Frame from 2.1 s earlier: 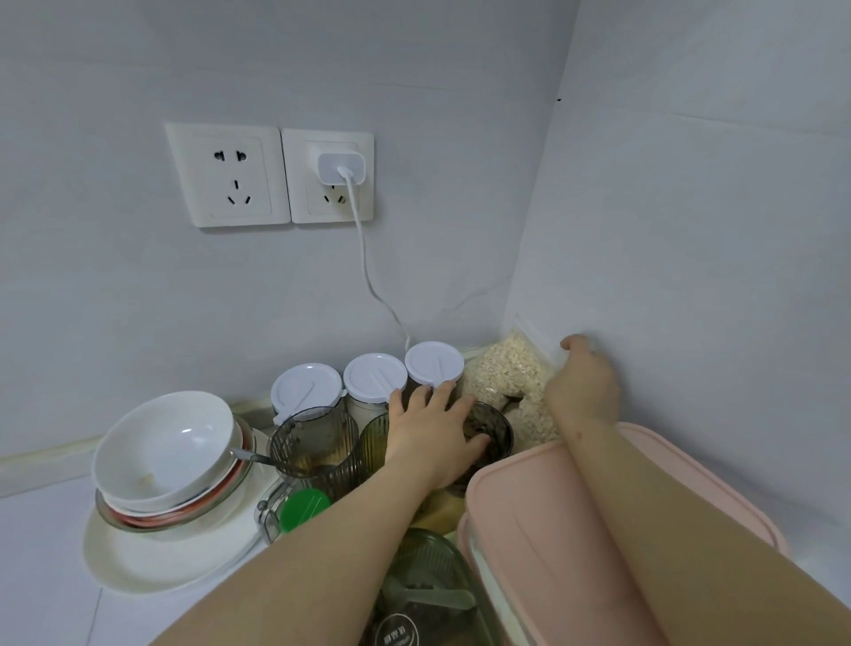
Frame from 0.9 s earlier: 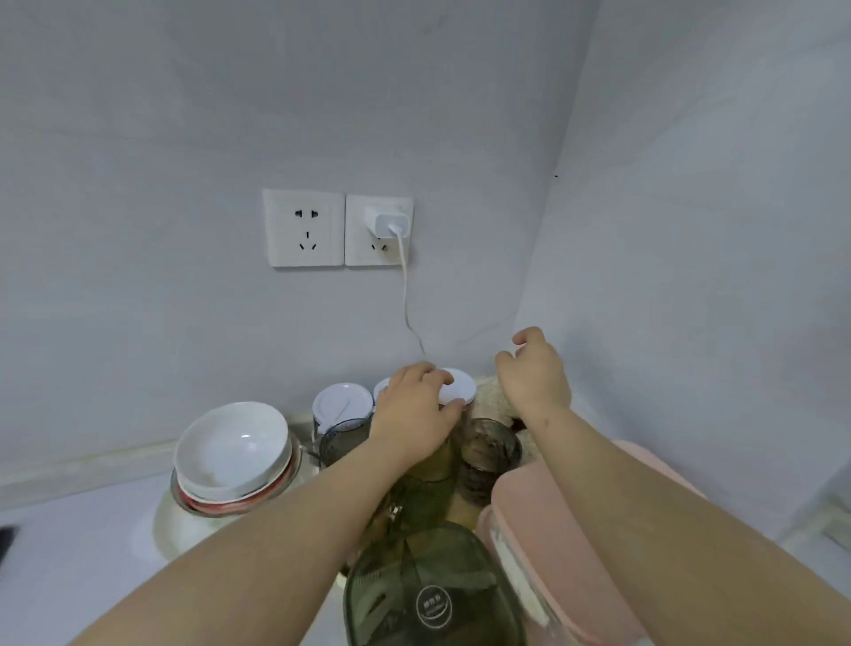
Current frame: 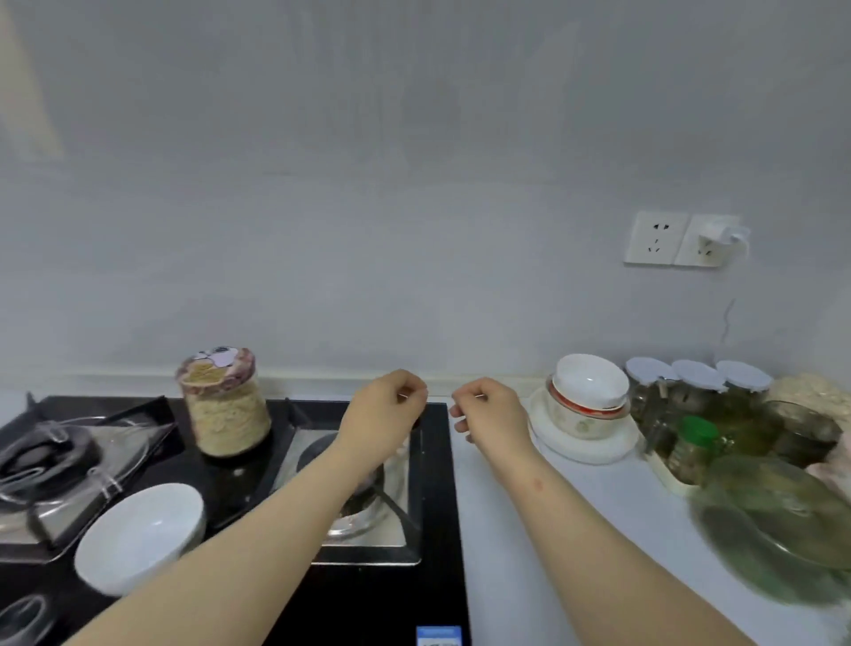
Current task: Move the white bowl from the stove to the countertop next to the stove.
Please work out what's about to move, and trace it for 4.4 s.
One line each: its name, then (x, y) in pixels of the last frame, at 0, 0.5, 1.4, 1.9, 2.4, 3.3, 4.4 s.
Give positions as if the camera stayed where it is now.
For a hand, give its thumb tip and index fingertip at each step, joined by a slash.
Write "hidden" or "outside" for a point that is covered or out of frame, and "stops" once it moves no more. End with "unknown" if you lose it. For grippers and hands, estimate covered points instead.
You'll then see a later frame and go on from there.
small plain white bowl: (140, 538) (140, 538) (151, 525) (140, 545) (132, 525) (484, 404) (578, 360)
left hand: (422, 386)/(429, 389) (182, 469)/(183, 445) (169, 565)/(155, 481) (78, 547)/(99, 524) (59, 533)/(72, 524) (441, 393)/(444, 394) (557, 354)/(566, 350)
right hand: (461, 397)/(451, 401) (249, 466)/(233, 472) (204, 474)/(198, 476) (192, 506)/(195, 490) (172, 490)/(173, 505) (531, 397)/(521, 405) (622, 352)/(615, 352)

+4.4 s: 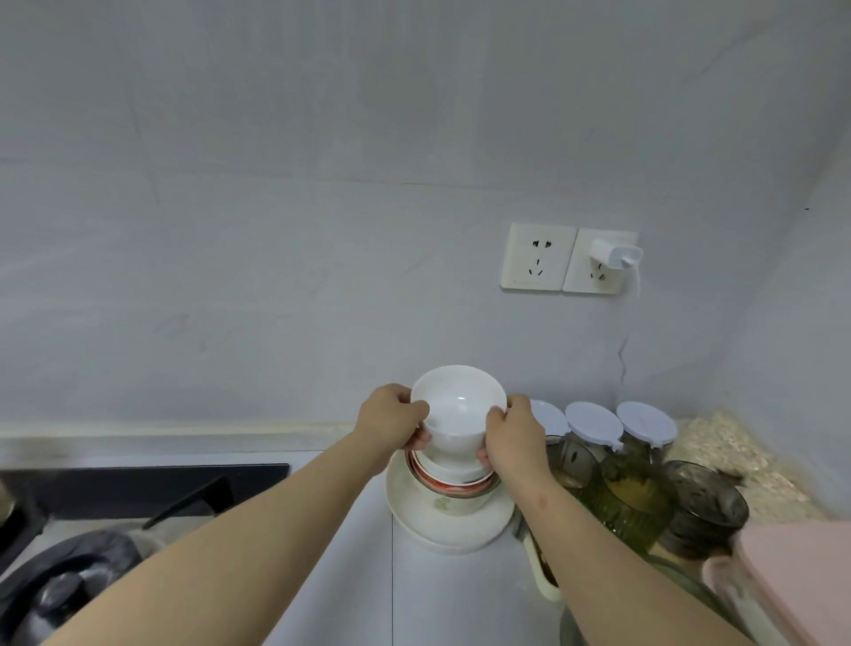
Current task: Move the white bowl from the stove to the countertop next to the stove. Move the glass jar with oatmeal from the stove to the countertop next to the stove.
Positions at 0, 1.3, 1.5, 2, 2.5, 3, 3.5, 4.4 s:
small plain white bowl: (457, 409) (456, 427) (456, 427) (456, 430) (456, 426) stops
left hand: (412, 412)/(424, 407) (416, 430)/(422, 427) (418, 429)/(431, 427) (425, 418)/(425, 418) (370, 436)/(381, 428) (28, 452)/(70, 436) outside outside
right hand: (497, 408)/(495, 404) (494, 422)/(487, 401) (490, 426)/(486, 400) (486, 424)/(489, 408) (452, 448)/(464, 418) (100, 468)/(106, 462) outside outside

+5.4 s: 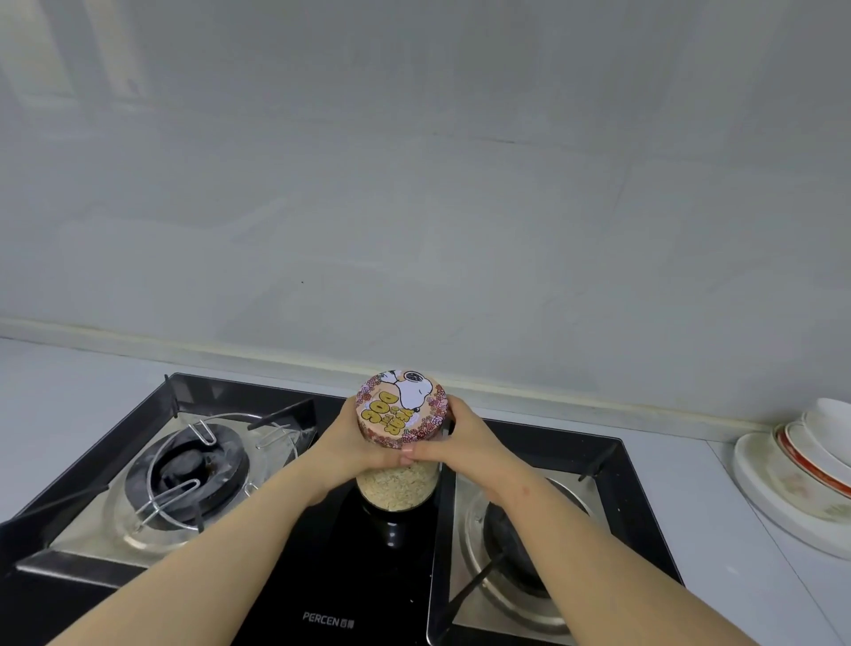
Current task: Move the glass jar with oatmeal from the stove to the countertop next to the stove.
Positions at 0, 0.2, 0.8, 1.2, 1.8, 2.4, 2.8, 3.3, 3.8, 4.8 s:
glass oatmeal jar with cartoon lid: (400, 441) (399, 442) (438, 400) (539, 404) outside outside outside outside outside outside
left hand: (422, 471)/(392, 398) (410, 479)/(386, 404) (459, 428)/(425, 354) (607, 446)/(544, 342) outside outside outside outside outside outside
right hand: (398, 449)/(422, 392) (392, 453)/(418, 395) (442, 395)/(468, 346) (581, 394)/(605, 342) outside outside outside outside outside outside

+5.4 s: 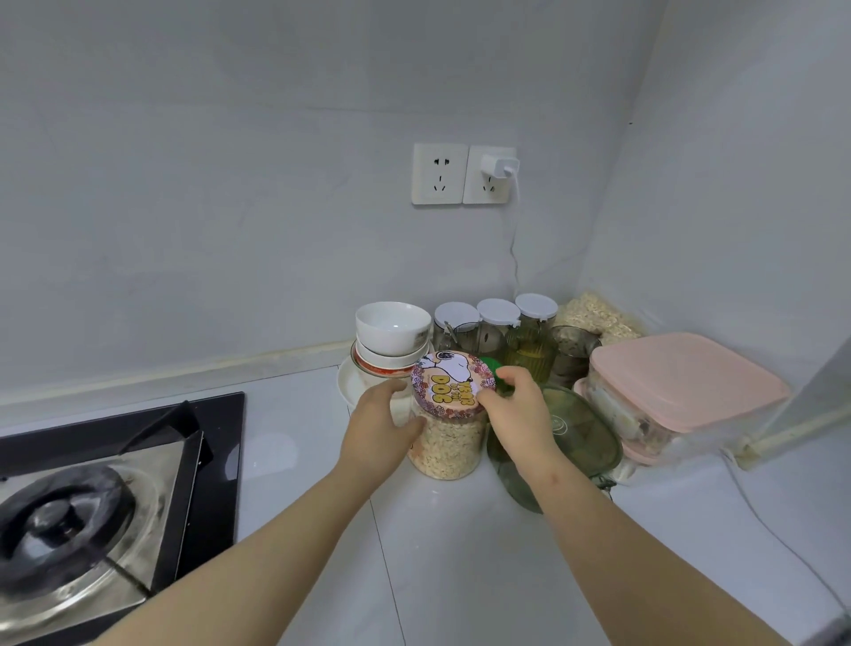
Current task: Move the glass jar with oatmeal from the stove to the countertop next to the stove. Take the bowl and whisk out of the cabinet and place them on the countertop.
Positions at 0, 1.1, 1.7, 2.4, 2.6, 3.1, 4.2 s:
left hand: (420, 414)/(402, 373) outside unknown
right hand: (480, 388)/(492, 365) outside unknown

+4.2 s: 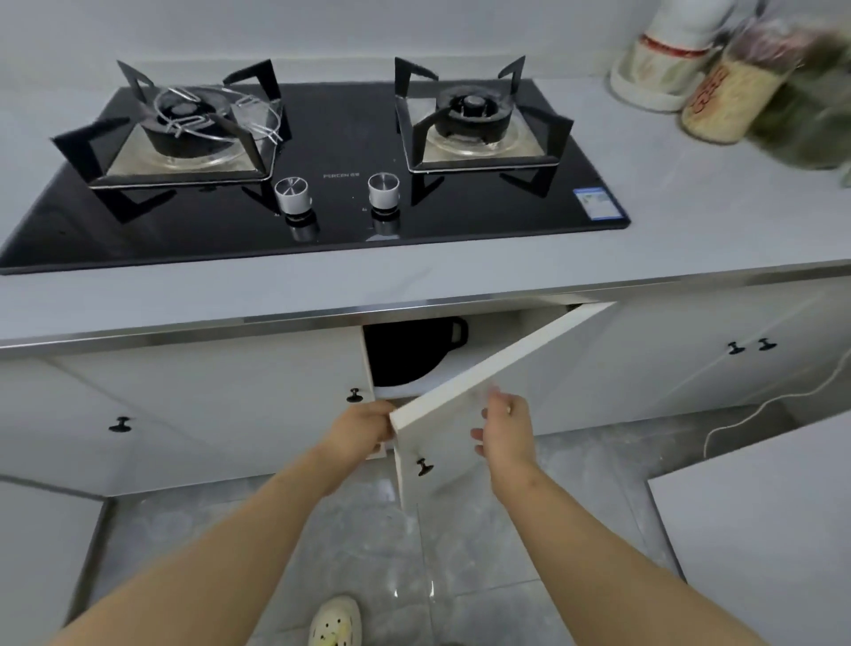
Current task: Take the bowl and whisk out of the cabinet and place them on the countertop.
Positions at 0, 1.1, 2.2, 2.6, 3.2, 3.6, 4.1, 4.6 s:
white cabinet door with black knob: (489, 402) (595, 446) (609, 417) stops
white cabinet door with black knob: (233, 406) (233, 406) (233, 406) (257, 407) (247, 447) (216, 488) (109, 550) (86, 554)
left hand: (386, 425)/(411, 425) (637, 543)/(653, 538) (254, 362)/(259, 344) (262, 369)/(266, 350) (291, 425)/(253, 440) (213, 544)/(172, 538) outside outside
right hand: (494, 389)/(487, 396) (787, 577)/(775, 546) (345, 354)/(363, 330) (360, 366)/(359, 339) (358, 467)/(324, 471) (274, 562)/(233, 583) outside outside

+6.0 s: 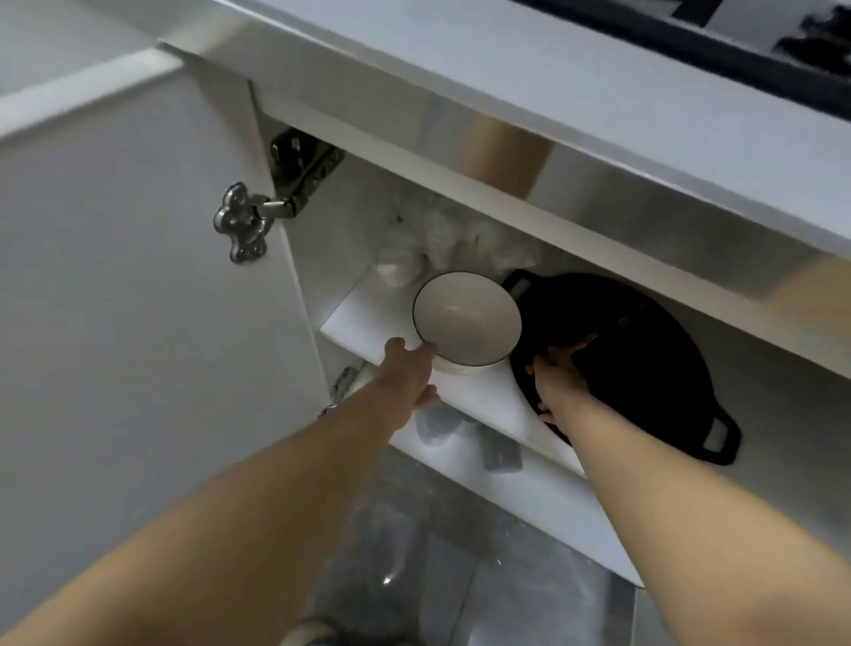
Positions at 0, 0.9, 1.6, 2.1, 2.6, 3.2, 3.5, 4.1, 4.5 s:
white bowl with dark rim: (467, 321) (396, 430) hidden hidden hidden outside outside outside outside
wire whisk with orange handle: (589, 340) (590, 446) hidden hidden hidden hidden outside outside outside
left hand: (433, 339)/(406, 337) (333, 510)/(330, 461) unknown
right hand: (533, 357)/(545, 348) (582, 426)/(585, 488) unknown

